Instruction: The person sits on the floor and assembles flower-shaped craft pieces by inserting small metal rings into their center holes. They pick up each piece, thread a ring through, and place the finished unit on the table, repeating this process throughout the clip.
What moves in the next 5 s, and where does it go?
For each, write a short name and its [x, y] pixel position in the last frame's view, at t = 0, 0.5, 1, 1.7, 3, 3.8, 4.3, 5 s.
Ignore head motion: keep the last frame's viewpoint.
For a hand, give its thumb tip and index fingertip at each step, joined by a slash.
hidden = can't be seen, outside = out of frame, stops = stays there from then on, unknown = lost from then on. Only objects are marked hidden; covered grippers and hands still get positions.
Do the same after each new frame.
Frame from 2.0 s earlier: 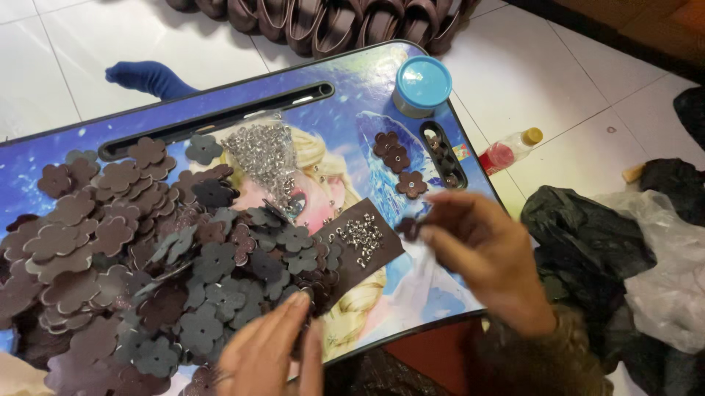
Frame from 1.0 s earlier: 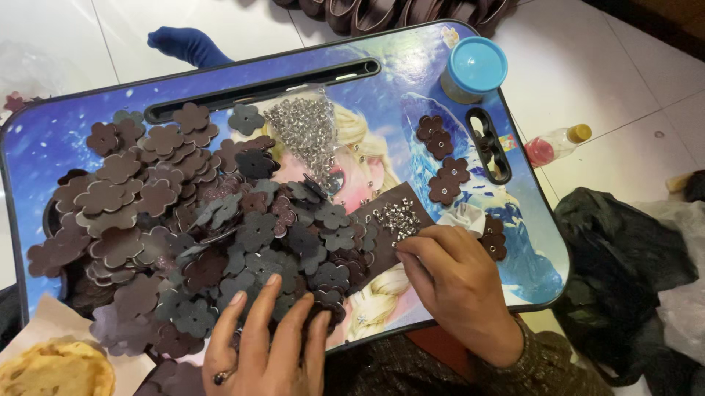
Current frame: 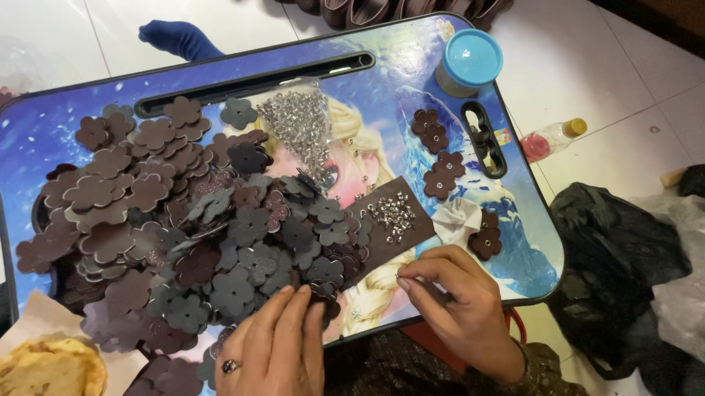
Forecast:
brown leather flower piece: hidden hidden [300, 285] [375, 314] [385, 323] [390, 332] [383, 313] [393, 318]
left hand: [319, 317]/[303, 294] [317, 318]/[298, 293] [290, 323]/[278, 291] [361, 331]/[353, 291] [382, 337]/[382, 297] [379, 344]/[377, 311] [374, 326]/[333, 273] [386, 325]/[345, 266]
right hand: [407, 284]/[406, 270] [401, 283]/[401, 270] [399, 283]/[399, 271] [412, 330]/[408, 320] [406, 330]/[400, 296] [402, 342]/[395, 279] [414, 336]/[416, 252] [414, 316]/[413, 254]

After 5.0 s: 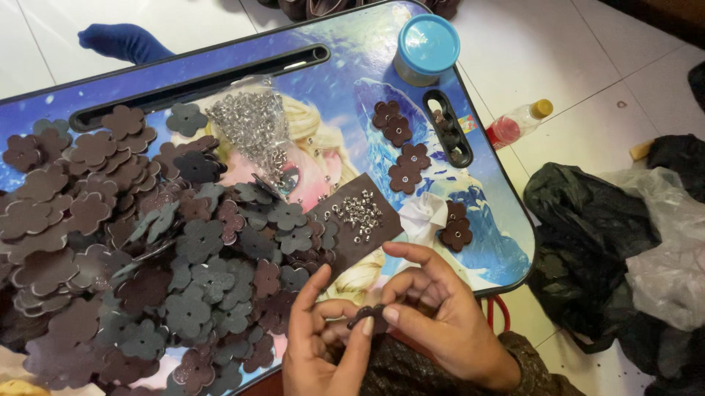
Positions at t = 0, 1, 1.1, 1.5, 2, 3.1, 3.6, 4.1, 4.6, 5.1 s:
brown leather flower piece: [370, 319] hidden hidden hidden hidden [452, 233] stops
brown leather flower piece: hidden hidden hidden hidden hidden [355, 300] [362, 308] [364, 309] [371, 325] [370, 323]
left hand: [364, 326]/[319, 270] [272, 311]/[249, 293] [275, 308]/[253, 291] [286, 304]/[250, 286] [281, 310]/[275, 294] [346, 317]/[325, 275] [351, 320]/[327, 272] [353, 321]/[307, 262] [363, 339]/[333, 272] [360, 336]/[332, 278]
right hand: [390, 315]/[386, 251] [415, 247]/[417, 228] [390, 251]/[391, 235] [374, 242]/[378, 232] [388, 246]/[390, 234] [370, 311]/[368, 300] [372, 311]/[375, 289] [379, 317]/[374, 278] [379, 331]/[366, 286] [393, 318]/[382, 268]

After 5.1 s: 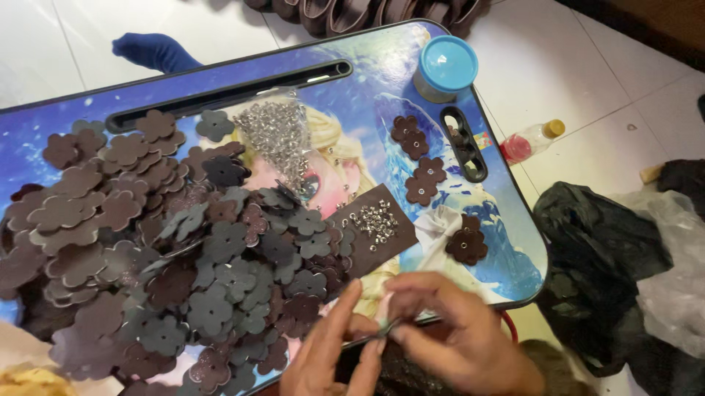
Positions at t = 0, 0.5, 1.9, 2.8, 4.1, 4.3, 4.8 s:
brown leather flower piece: [380, 332] [431, 171] stops
brown leather flower piece: hidden hidden [357, 318] [373, 323] [377, 334] [377, 338] [385, 337]
left hand: [370, 344]/[345, 285] [304, 312]/[285, 288] [349, 330]/[343, 301] [367, 340]/[351, 289] [377, 349]/[350, 297] [375, 348]/[364, 310] [373, 346]/[368, 310]
right hand: [404, 328]/[395, 278] [419, 218]/[422, 199] [396, 335]/[390, 325] [389, 333]/[390, 317] [390, 339]/[383, 305] [389, 341]/[383, 301] [398, 346]/[378, 295]

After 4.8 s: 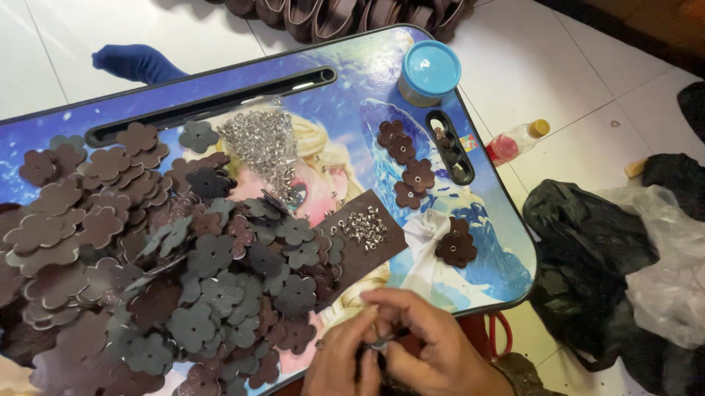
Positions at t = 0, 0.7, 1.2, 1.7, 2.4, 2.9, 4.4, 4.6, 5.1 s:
brown leather flower piece: [379, 343] [419, 193] stops
brown leather flower piece: hidden hidden hidden [350, 323] [349, 320] [354, 315] [368, 330] [372, 331] [376, 336]
left hand: [367, 352]/[361, 316] [312, 308]/[295, 287] [298, 324]/[288, 299] [329, 331]/[322, 299] [340, 333]/[322, 287] [348, 332]/[332, 290] [364, 347]/[356, 308] [364, 348]/[360, 310] [364, 351]/[348, 297]
right hand: [392, 352]/[370, 301] [432, 203]/[445, 165] [382, 254]/[382, 242] [377, 256]/[378, 245] [395, 286]/[395, 274] [379, 333]/[369, 321] [387, 339]/[386, 330] [386, 341]/[389, 329] [388, 349]/[385, 311]

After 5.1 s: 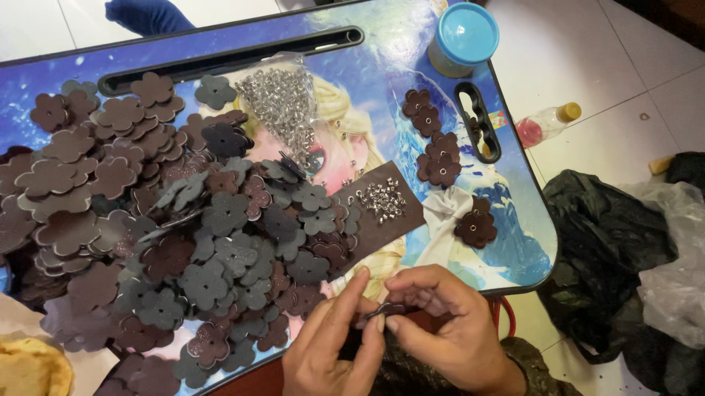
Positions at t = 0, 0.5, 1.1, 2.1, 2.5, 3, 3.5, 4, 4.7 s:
brown leather flower piece: [384, 311] [383, 316] hidden [437, 166] stops
brown leather flower piece: hidden hidden hidden hidden [308, 286] [360, 303] [364, 303] [366, 301] [374, 302]
left hand: [372, 324]/[360, 269] [370, 331]/[351, 276] [347, 303]/[323, 270] [311, 292]/[299, 270] [292, 306]/[287, 289] [343, 304]/[334, 274] [346, 305]/[335, 273] [349, 305]/[342, 273] [357, 311]/[340, 264]
right hand: [396, 324]/[396, 287] [390, 326]/[378, 264] [418, 274]/[416, 226] [408, 208]/[411, 194] [410, 208]/[413, 196] [379, 314]/[375, 305] [384, 308]/[380, 297] [381, 310]/[380, 296] [389, 310]/[395, 286]

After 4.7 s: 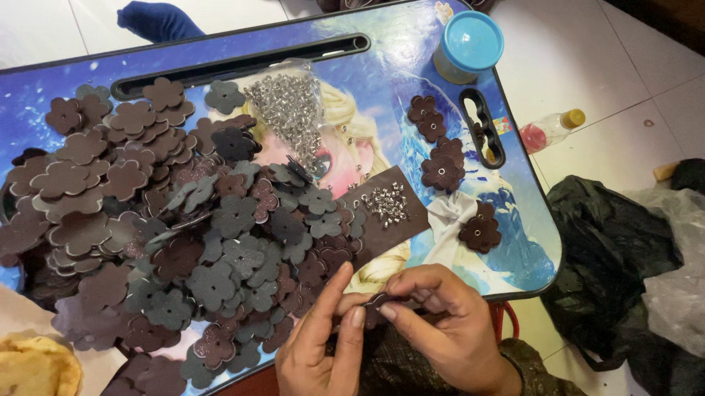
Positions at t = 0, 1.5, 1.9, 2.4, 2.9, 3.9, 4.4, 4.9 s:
brown leather flower piece: [378, 306] [379, 317] [467, 241] hidden hidden [478, 238] stops
brown leather flower piece: hidden hidden hidden hidden hidden [365, 292] [377, 291] [382, 297]
left hand: [361, 315]/[345, 268] [368, 324]/[366, 284] [325, 303]/[309, 274] [323, 297]/[315, 273] [333, 269]/[318, 247] [351, 309]/[336, 267] [367, 312]/[351, 267] [371, 317]/[362, 278]
right hand: [393, 313]/[399, 290] [388, 327]/[394, 282] [482, 254]/[505, 209] [432, 243]/[439, 214] [415, 229]/[418, 212] [406, 303]/[400, 288] [394, 309]/[390, 290] [395, 310]/[399, 295]

